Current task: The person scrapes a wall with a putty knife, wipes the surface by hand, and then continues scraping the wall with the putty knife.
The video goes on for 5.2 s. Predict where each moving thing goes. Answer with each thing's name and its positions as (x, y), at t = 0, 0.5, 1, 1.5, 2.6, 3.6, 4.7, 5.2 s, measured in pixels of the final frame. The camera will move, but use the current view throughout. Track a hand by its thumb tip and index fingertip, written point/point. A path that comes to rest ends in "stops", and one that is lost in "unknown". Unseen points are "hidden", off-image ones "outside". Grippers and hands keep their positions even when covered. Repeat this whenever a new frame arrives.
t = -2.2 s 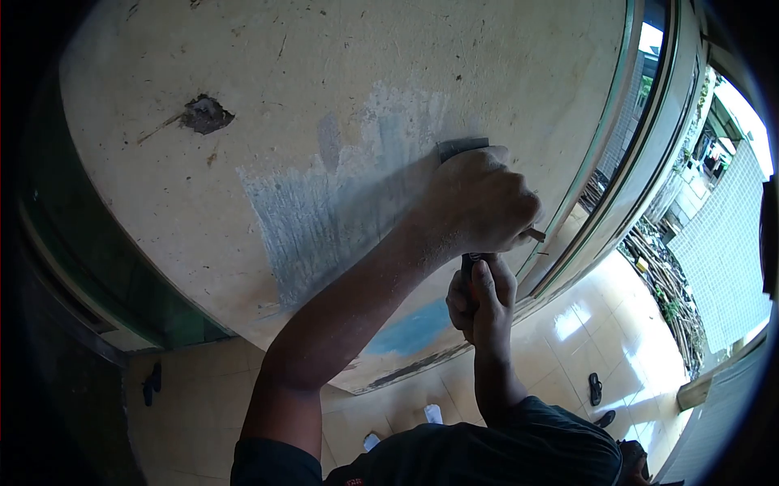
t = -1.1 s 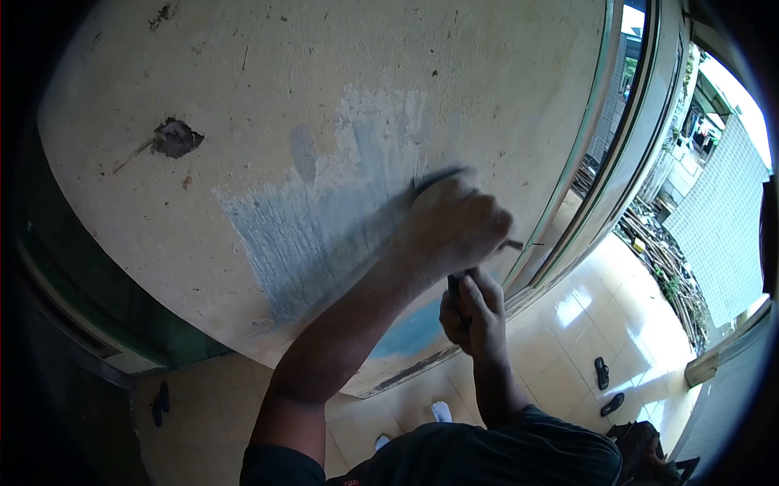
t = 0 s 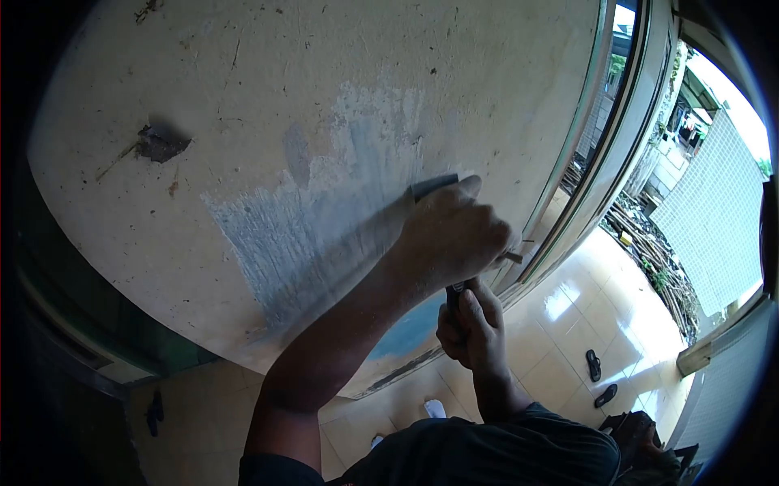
putty knife with black and red handle: (449, 245) (448, 247) (452, 214) (441, 251) (433, 260) (447, 207) (454, 417) (367, 405)
small folded piece of sandpaper: (512, 258) (509, 261) (524, 224) (509, 256) (486, 258) (487, 171) hidden hidden
left hand: (493, 245)/(472, 249) (488, 250)/(470, 254) (499, 222)/(478, 223) (492, 249)/(472, 249) (474, 247)/(472, 243) (484, 193)/(481, 187) (465, 450)/(455, 424) (410, 439)/(386, 415)
right hand: (468, 287)/(447, 263) (467, 292)/(445, 278) (469, 258)/(446, 242) (462, 296)/(444, 266) (455, 300)/(432, 285) (471, 250)/(446, 217) (460, 438)/(440, 425) (404, 255)/(386, 196)

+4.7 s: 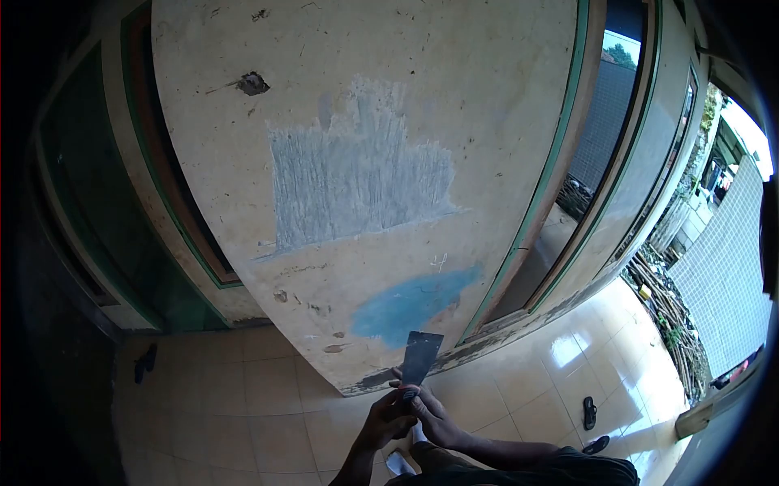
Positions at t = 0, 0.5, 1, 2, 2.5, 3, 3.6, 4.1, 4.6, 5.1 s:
putty knife with black and red handle: (413, 379) (334, 334) (319, 295) (291, 303) (175, 287) (185, 261) stops
small folded piece of sandpaper: hidden hidden hidden (404, 282) (407, 203) hidden hidden hidden hidden hidden
left hand: (416, 418)/(414, 390) (361, 377)/(348, 349) (342, 322)/(349, 320) (312, 318)/(323, 303) (211, 286)/(187, 275) (202, 261)/(214, 252) stops
right hand: (413, 400)/(398, 384) (386, 194)/(379, 151) (390, 186)/(382, 143) (419, 297)/(420, 269) (394, 226)/(389, 204) (429, 187)/(451, 165) (394, 234)/(402, 213) (434, 178)/(447, 152) (418, 168)/(429, 140) (379, 208)/(379, 185)

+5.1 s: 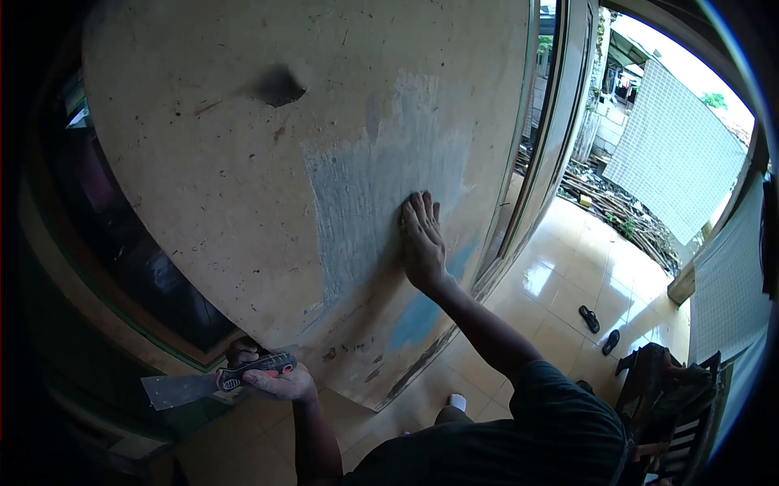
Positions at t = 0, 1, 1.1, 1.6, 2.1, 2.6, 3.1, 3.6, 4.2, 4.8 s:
putty knife with black and red handle: (220, 380) (225, 376) (223, 374) (223, 373) (223, 375) (225, 377) (222, 375) (227, 381) (412, 332) (448, 316)
left hand: (243, 374)/(248, 352) (246, 369)/(242, 350) (244, 368)/(241, 348) (249, 369)/(244, 350) (247, 370)/(230, 350) (250, 370)/(249, 352) (249, 370)/(252, 353) (253, 371)/(257, 357) (438, 344)/(431, 338) (484, 310)/(456, 297)
right hand: (407, 215)/(404, 191) (365, 160)/(353, 113) (348, 281)/(319, 266) (353, 267)/(325, 256) (432, 139)/(435, 105) (447, 165)/(454, 134) (371, 233)/(383, 195) (372, 344)/(361, 329) (438, 347)/(426, 343) (485, 325)/(464, 313)

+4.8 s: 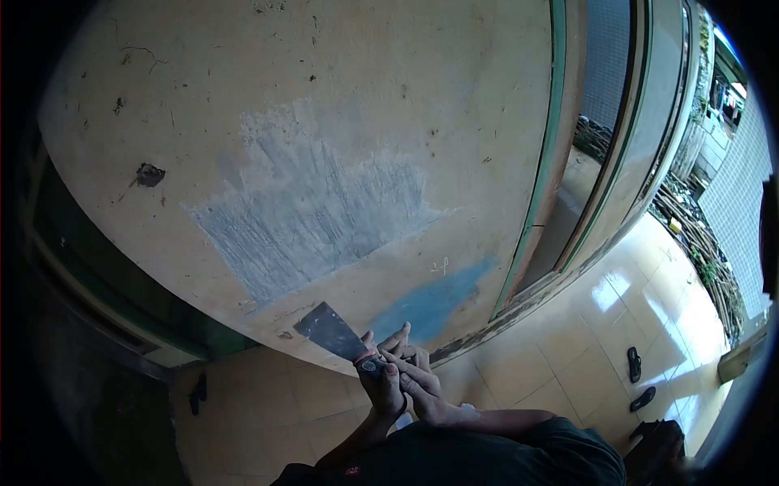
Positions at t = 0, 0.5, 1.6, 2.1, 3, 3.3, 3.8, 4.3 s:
putty knife with black and red handle: (358, 354) (426, 332) (404, 265) (421, 261) (409, 256) (403, 259) (402, 281) (406, 259)
left hand: (390, 366)/(385, 336) (427, 378)/(393, 332) (372, 321)/(376, 317) (394, 314)/(396, 309) (380, 309)/(379, 303) (378, 318)/(376, 314) (393, 333)/(390, 329) (389, 314)/(387, 312)
right hand: (399, 378)/(387, 355) (429, 355)/(410, 343) (379, 240)/(404, 262) (403, 234)/(422, 257) (380, 236)/(401, 254) (373, 240)/(397, 257) (370, 265)/(398, 276) (373, 246)/(402, 256)

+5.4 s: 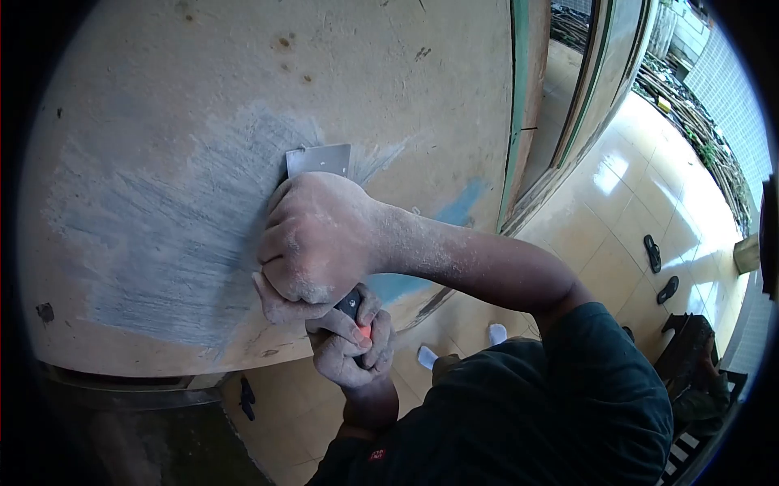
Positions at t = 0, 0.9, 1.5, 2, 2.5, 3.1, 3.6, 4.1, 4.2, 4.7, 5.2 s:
putty knife with black and red handle: (335, 255) (337, 276) (343, 259) (342, 273) (344, 275) (343, 252) (348, 262) (350, 282) (355, 257) (368, 282) (369, 247)
left hand: (357, 338)/(350, 337) (362, 360)/(355, 359) (367, 347)/(365, 339) (367, 347)/(362, 346) (375, 345)/(367, 346) (365, 332)/(357, 330) (367, 344)/(360, 344) (373, 347)/(366, 347) (375, 333)/(368, 334) (385, 347)/(380, 350) (383, 315)/(378, 313)
right hand: (265, 276)/(316, 266) (268, 301)/(315, 287) (270, 293)/(321, 277) (272, 283)/(323, 266) (261, 270)/(321, 261) (261, 260)/(313, 247) (270, 271)/(324, 269) (288, 263)/(333, 263) (286, 253)/(333, 257) (298, 278)/(348, 275) (301, 232)/(348, 238)

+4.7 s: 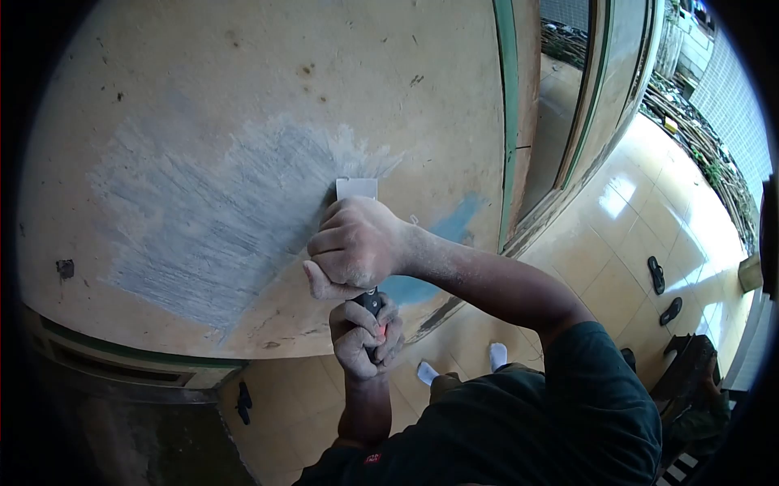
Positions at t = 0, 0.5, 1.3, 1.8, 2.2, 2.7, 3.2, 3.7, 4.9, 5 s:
putty knife with black and red handle: (364, 270) (367, 239) (376, 242) (377, 240) (376, 227) (378, 256) (376, 234) (389, 245) (396, 222) (400, 239)
left hand: (376, 332)/(372, 333) (377, 303)/(372, 300) (389, 311)/(386, 307) (386, 303)/(383, 300) (380, 294)/(374, 291) (396, 323)/(388, 321) (385, 299)/(379, 295) (407, 312)/(401, 311) (405, 285)/(400, 284) (411, 307)/(404, 306)
right hand: (305, 259)/(347, 261) (311, 221)/(349, 230) (337, 215)/(373, 231) (327, 208)/(365, 217) (320, 210)/(360, 215) (319, 260)/(365, 254) (312, 231)/(361, 225) (328, 248)/(377, 243) (339, 199)/(384, 209) (345, 223)/(389, 228)

